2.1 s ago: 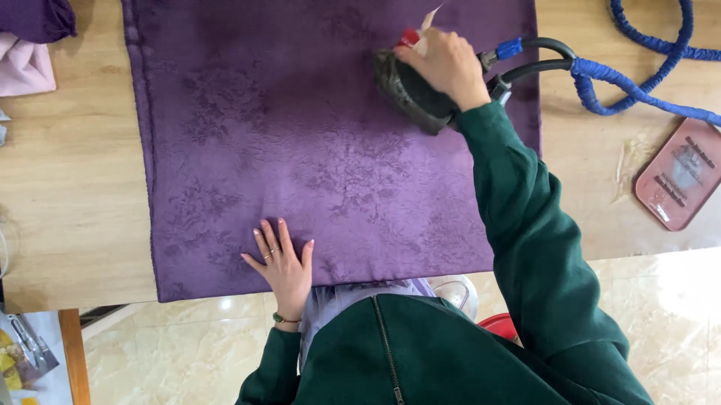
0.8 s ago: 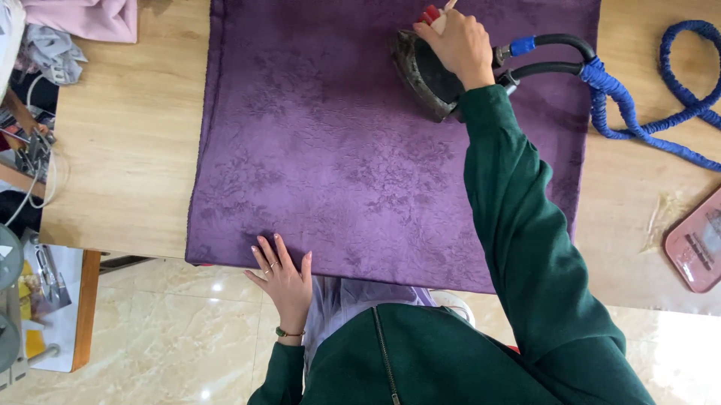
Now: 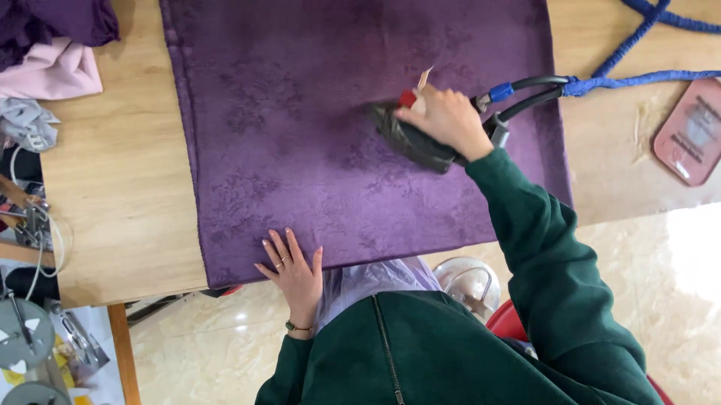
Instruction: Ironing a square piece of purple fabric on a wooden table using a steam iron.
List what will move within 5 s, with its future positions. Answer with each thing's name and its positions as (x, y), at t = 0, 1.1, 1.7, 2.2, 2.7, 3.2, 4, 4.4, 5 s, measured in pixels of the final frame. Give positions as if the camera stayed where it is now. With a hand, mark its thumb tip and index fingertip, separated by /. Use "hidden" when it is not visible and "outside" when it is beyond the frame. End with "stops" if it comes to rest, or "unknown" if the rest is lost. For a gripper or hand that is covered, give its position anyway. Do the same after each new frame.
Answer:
steam iron with red handle: (426, 133) (405, 76) outside (477, 5) (504, 2) (449, 10) (310, 31) (243, 36) (264, 2)
left hand: (322, 249)/(288, 231) (333, 244)/(299, 224) (340, 250)/(304, 239) (350, 241)/(316, 226) (351, 243)/(318, 227) (351, 243)/(317, 227) (331, 259)/(293, 250) (308, 285)/(269, 287) (303, 289)/(265, 292)
right hand: (396, 114)/(424, 101) (378, 49)/(403, 40) outside outside outside outside outside outside outside

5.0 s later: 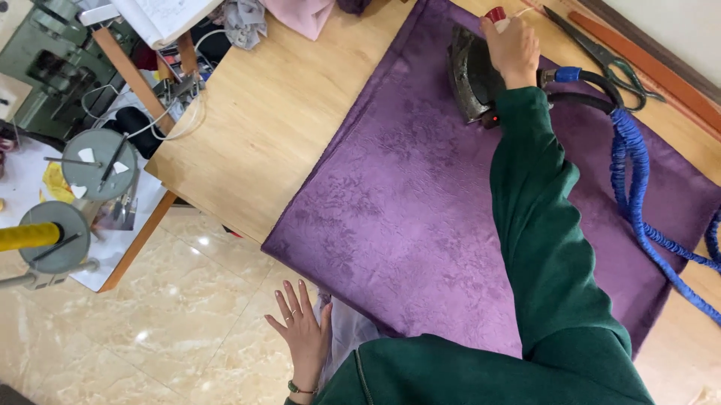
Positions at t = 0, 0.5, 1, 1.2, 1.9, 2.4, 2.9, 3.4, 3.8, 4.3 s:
steam iron with red handle: (484, 72) (524, 114) (498, 156) (472, 148) (434, 82) (437, 86) (425, 159) (450, 119) (456, 70) (450, 59)
left hand: (329, 305)/(300, 282) (340, 299)/(311, 272) (344, 300)/(319, 270) (345, 299)/(320, 270) (321, 307)/(290, 284) (323, 311)/(291, 288) (344, 298)/(318, 267) (327, 306)/(302, 276) (318, 310)/(289, 286) (321, 308)/(291, 284)
right hand: (482, 18)/(508, 29) (529, 64)/(549, 77) (490, 114)/(510, 130) (460, 108)/(494, 95) (423, 30)/(452, 42) (425, 36)/(455, 47) (405, 126)/(430, 126) (441, 70)/(469, 82) (456, 15)/(479, 28) (442, 9)/(470, 19)

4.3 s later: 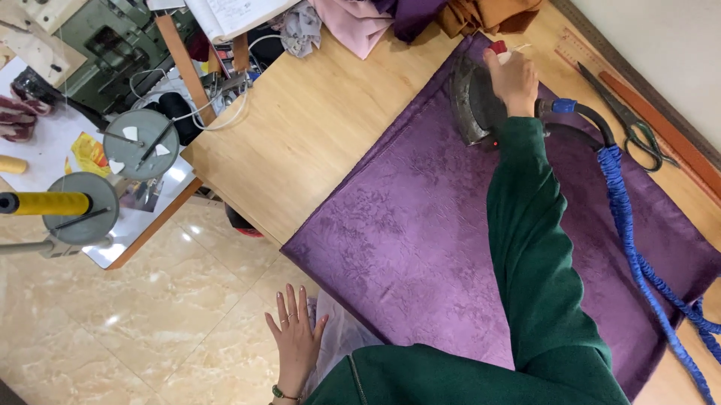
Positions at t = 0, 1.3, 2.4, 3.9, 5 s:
steam iron with red handle: (486, 96) (434, 154) (417, 203) outside outside
left hand: (327, 317)/(302, 288) (329, 326)/(306, 294) (343, 319)/(326, 283) (298, 269)/(294, 256) (328, 302)/(334, 279)
right hand: (487, 50)/(510, 62) (432, 100)/(449, 112) (402, 159)/(427, 162) (495, 390)/(508, 354) outside

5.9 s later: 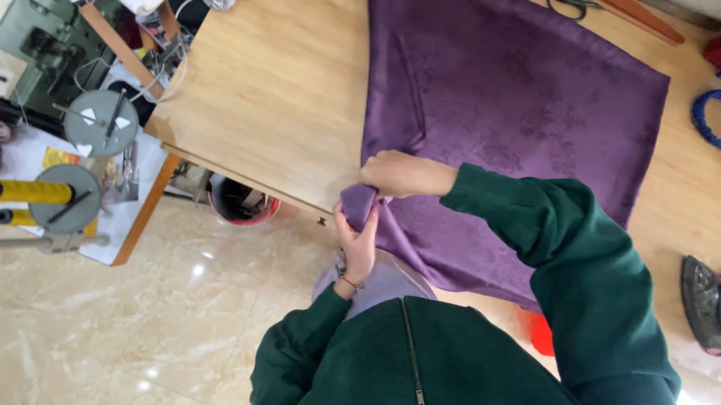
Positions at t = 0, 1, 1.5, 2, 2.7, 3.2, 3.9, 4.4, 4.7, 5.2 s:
steam iron with red handle: (705, 301) (705, 301) (705, 301) (705, 301) (705, 301) (705, 301) (705, 301) outside outside (557, 230)
purple patterned fabric: (507, 141) (603, 275) (584, 123) (472, 84) (476, 120) (460, 131) stops
left hand: (376, 208)/(352, 193) (340, 227)/(352, 215) unknown
right hand: (378, 203)/(373, 191) (666, 147)/(672, 107) (707, 180)/(707, 158) (673, 233)/(664, 224) (595, 260)/(614, 265) (576, 278)/(589, 276) (572, 304)/(582, 295) outside outside (526, 231)/(552, 202)

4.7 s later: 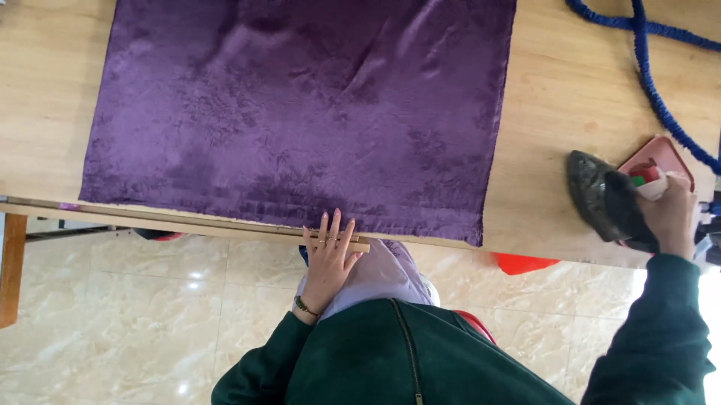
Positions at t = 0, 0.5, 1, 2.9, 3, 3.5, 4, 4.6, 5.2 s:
steam iron with red handle: (625, 202) (353, 180) (253, 158) (323, 169) (297, 168) (221, 182) (218, 135) (153, 211) (187, 125)
blue-wrapped steam hose: (651, 90) (651, 90) (651, 90) hidden outside stops
left hand: (364, 252)/(355, 219) (339, 261)/(328, 229) (295, 257)/(280, 226) (335, 168)/(298, 153) (334, 166)/(296, 152) (288, 266)/(278, 237) (276, 305)/(267, 306) (291, 290)/(279, 276) (282, 286)/(274, 274)
right hand: (634, 186)/(655, 176) (388, 174)/(405, 135) (301, 152)/(325, 130) unknown

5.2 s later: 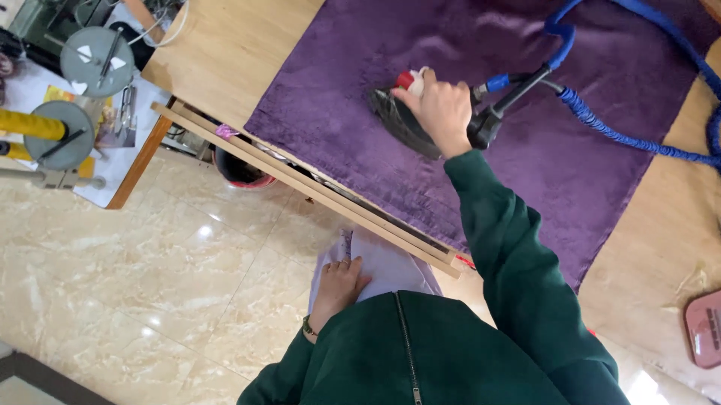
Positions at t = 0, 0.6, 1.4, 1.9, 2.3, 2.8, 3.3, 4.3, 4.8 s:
steam iron with red handle: (422, 115) (390, 136) (385, 110) (368, 68) (316, 102) (309, 109) (301, 122) (301, 116) (323, 79)
left hand: (368, 275)/(360, 262) (380, 279)/(369, 261) (367, 268)/(356, 248) (292, 230)/(283, 201) (281, 223)/(280, 199) (276, 216)/(274, 191) stops
right hand: (391, 93)/(428, 76) (354, 128)/(386, 114) (351, 93)/(386, 80) (336, 37)/(375, 37) (286, 94)/(319, 86) (282, 110)/(311, 94) (274, 122)/(303, 107) (272, 119)/(304, 105) (295, 71)/(327, 61)

